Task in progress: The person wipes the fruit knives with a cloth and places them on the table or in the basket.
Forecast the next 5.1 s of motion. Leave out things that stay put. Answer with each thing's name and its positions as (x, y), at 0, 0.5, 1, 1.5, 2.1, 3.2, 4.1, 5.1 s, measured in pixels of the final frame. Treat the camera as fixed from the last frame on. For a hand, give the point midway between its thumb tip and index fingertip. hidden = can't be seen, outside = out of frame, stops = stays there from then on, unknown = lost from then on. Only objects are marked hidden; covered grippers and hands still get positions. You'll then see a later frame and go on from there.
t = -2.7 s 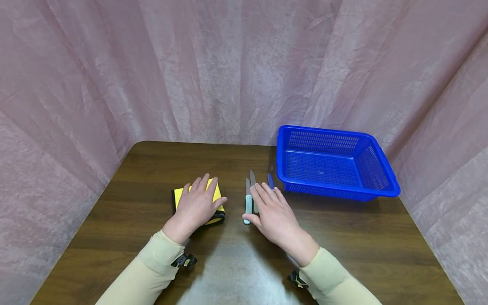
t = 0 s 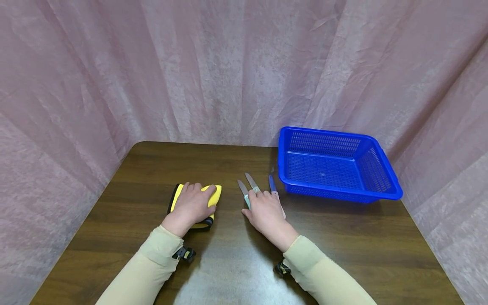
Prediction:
yellow cloth with black edging: (197, 203) (198, 204) (198, 204) (203, 192) (221, 181) (237, 179) (237, 181) (231, 178)
light blue fruit knife: (247, 199) (246, 201) (251, 194) (256, 185) (260, 178) stops
left hand: (212, 198) (209, 199) (206, 197) (209, 182) (224, 174) (246, 174) (246, 177) (238, 173)
right hand: (246, 205) (253, 207) (259, 204) (262, 194) (265, 184) stops

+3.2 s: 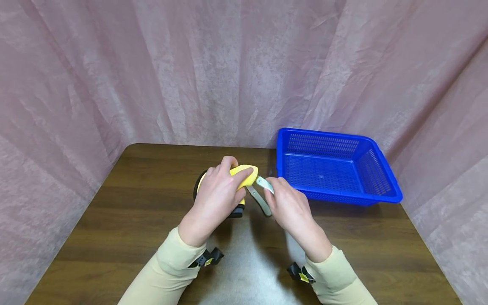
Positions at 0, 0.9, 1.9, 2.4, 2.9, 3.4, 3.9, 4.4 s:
yellow cloth with black edging: (235, 185) (235, 187) (228, 184) (225, 182) (222, 179) (218, 178) (218, 177) (228, 181)
left hand: (244, 178) (244, 181) (236, 177) (231, 175) (227, 173) (222, 171) (222, 170) (234, 175)

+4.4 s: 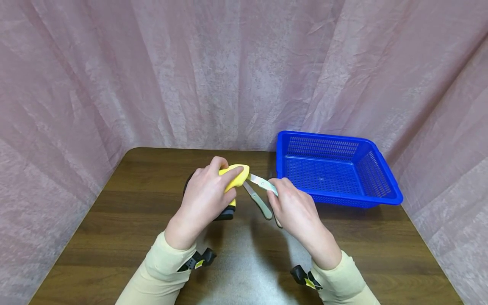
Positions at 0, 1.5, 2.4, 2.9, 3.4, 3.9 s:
yellow cloth with black edging: (228, 184) (236, 191) (232, 187) (229, 185) (224, 182) (219, 180)
left hand: (234, 178) (244, 184) (238, 181) (234, 179) (229, 177) (224, 175)

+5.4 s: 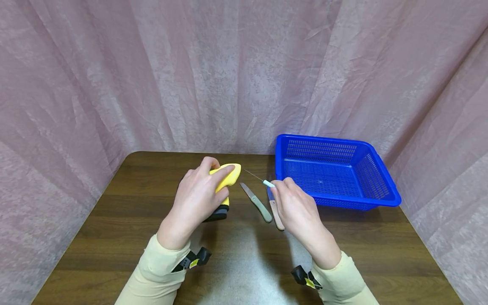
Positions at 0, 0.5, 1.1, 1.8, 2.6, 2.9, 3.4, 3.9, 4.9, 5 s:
yellow cloth with black edging: (222, 183) (227, 185) (234, 190) (238, 194) (239, 196) (236, 194) (232, 191) (228, 189) (224, 186) (223, 186)
left hand: (225, 177) (231, 179) (240, 184) (245, 188) (246, 190) (243, 188) (240, 185) (235, 183) (229, 180) (228, 180)

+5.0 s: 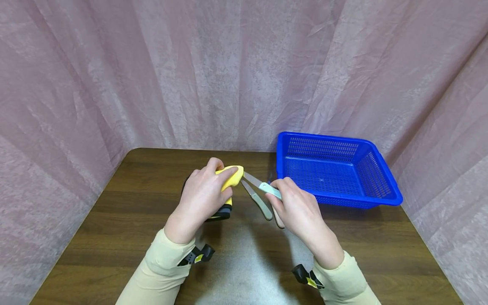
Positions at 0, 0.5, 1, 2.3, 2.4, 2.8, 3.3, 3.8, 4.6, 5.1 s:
yellow cloth with black edging: (224, 184) (224, 183) (237, 190) (234, 188) (232, 188) (230, 186) (228, 185) (227, 185) (219, 190) (218, 193)
light blue fruit knife: (264, 186) (264, 186) (264, 187) (264, 187) (264, 187) (264, 187) (265, 186) (270, 183) (288, 178) (299, 170)
left hand: (230, 177) (229, 177) (244, 184) (240, 183) (239, 183) (236, 181) (233, 179) (232, 178) (225, 183) (224, 186)
right hand: (267, 191) (267, 191) (267, 192) (266, 193) (266, 192) (267, 192) (268, 191) (272, 190) (290, 182) (301, 175)

